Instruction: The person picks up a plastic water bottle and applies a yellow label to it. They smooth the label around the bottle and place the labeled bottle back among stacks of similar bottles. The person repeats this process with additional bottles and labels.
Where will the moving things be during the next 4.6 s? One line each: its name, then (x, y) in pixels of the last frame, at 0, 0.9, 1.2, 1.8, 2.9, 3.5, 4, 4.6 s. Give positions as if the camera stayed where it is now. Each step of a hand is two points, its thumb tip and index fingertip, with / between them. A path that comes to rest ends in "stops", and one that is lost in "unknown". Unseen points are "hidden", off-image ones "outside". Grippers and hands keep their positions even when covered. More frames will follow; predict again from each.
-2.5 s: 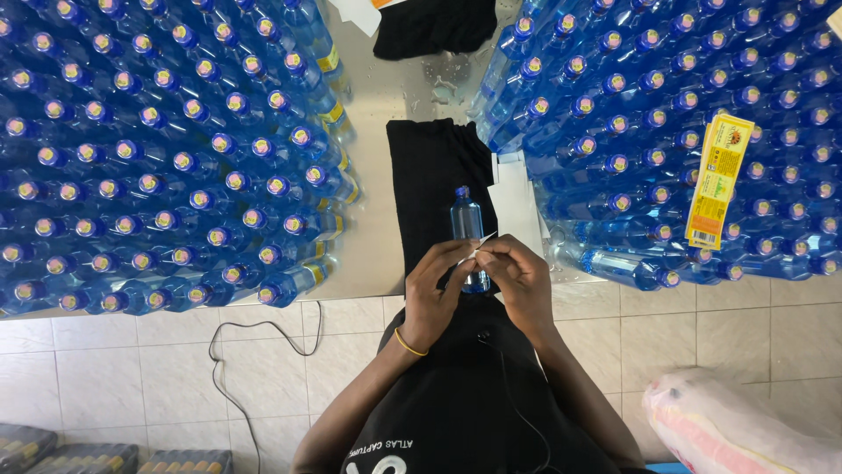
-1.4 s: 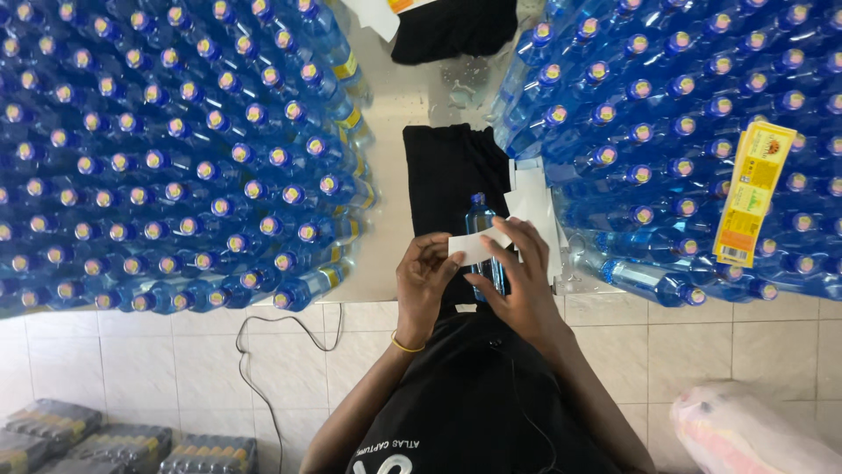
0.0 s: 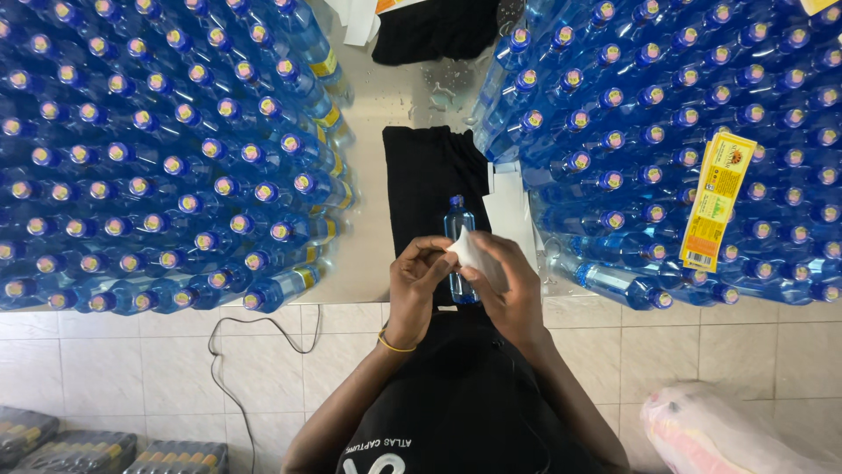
yellow label with white backing: (474, 257) (463, 274) (457, 296) (473, 271) (466, 242) (461, 253) (473, 257) (477, 257)
left hand: (452, 256)/(451, 244) (463, 258)/(458, 233) (467, 259)/(464, 237) (464, 276)/(452, 246) (461, 261)/(467, 262) (468, 271)/(472, 272) (467, 272)/(462, 262) (453, 269)/(446, 251)
right hand: (466, 267)/(476, 236) (487, 257)/(480, 256) (483, 262)/(475, 265) (510, 245)/(505, 244) (466, 276)/(479, 249) (470, 292)/(474, 264) (494, 276)/(496, 261) (510, 269)/(506, 258)

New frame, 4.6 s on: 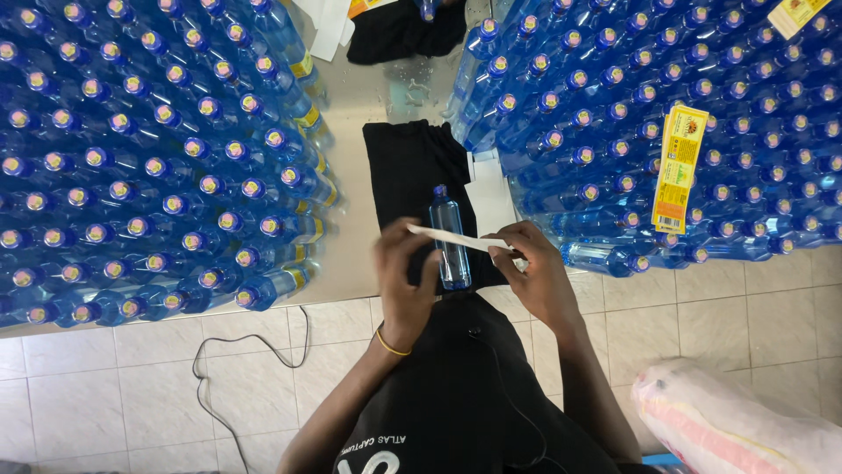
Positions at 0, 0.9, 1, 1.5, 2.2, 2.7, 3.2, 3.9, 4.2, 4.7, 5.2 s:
left hand: (439, 252)/(430, 236) (459, 243)/(464, 239) (454, 239)/(461, 236) (454, 237)/(461, 238) (454, 247)/(458, 237) (462, 261)/(466, 246) stops
right hand: (492, 248)/(488, 238) (468, 250)/(476, 220) (468, 251)/(476, 221) (463, 253)/(464, 225) (464, 252)/(462, 234) (468, 257)/(468, 243) stops

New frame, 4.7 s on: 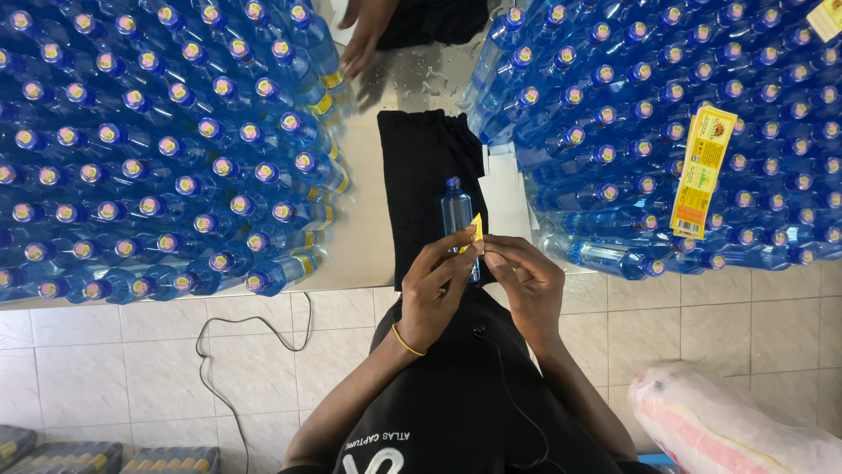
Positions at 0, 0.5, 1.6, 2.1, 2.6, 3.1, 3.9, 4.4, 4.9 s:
yellow label with white backing: (475, 234) (477, 235) (477, 238) (480, 270) (466, 261) (467, 260) (490, 246) (493, 263) (477, 252)
left hand: (470, 260)/(482, 245) (470, 260)/(483, 246) (471, 262)/(483, 249) (449, 255)/(451, 238) (463, 253)/(463, 241) (461, 253)/(467, 245) (468, 253)/(462, 226) (484, 256)/(485, 243) (484, 256)/(468, 229)
right hand: (490, 255)/(484, 243) (487, 253)/(481, 243) (486, 256)/(483, 244) (484, 253)/(490, 231) (472, 258)/(474, 248) (473, 261)/(473, 250) (502, 251)/(509, 235) (502, 248)/(506, 231) (492, 252)/(497, 242)

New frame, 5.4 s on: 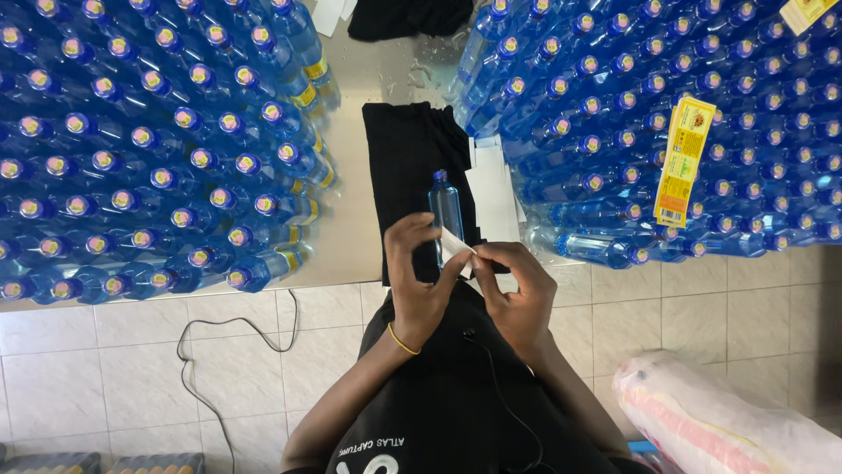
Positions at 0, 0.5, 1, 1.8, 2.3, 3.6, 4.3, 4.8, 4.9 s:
yellow label with white backing: (457, 250) (462, 251) (463, 257) (467, 262) (471, 266) stops
left hand: (467, 252)/(437, 230) (471, 267)/(466, 257) (471, 278)/(470, 267) (470, 281)/(475, 273) (471, 283)/(476, 276) (469, 284)/(474, 275) (470, 283)/(475, 275) (469, 282)/(475, 273) (463, 275)/(470, 266)
right hand: (475, 254)/(478, 247) (473, 272)/(472, 257) (476, 273)/(471, 264) (477, 281)/(473, 271) (474, 283)/(469, 274) (471, 284)/(467, 276) (472, 282)/(466, 272) stops

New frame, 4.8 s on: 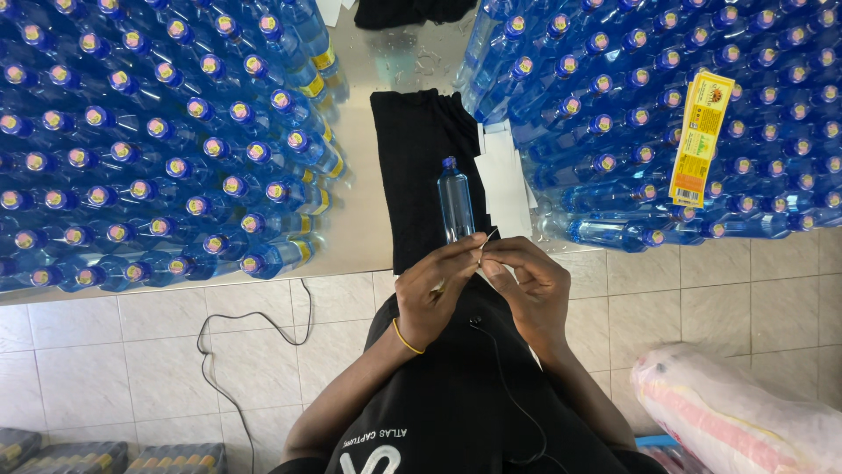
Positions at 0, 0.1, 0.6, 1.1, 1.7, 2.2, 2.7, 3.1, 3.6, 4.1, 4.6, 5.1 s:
yellow label with white backing: (480, 250) (477, 251) (465, 253) (484, 227) (477, 178) (477, 171) (483, 171) (487, 173) stops
left hand: (479, 263)/(485, 254) (473, 257)/(480, 247) (481, 243)/(477, 220) (482, 242)/(478, 223) (488, 248)/(485, 231) (484, 246)/(488, 232) (482, 247)/(492, 233) (483, 247)/(493, 237) stops
right hand: (486, 263)/(481, 255) (485, 261)/(481, 252) (489, 240)/(493, 232) (480, 240)/(487, 231) (493, 242)/(492, 233) (498, 234)/(493, 228) (501, 240)/(493, 232) stops

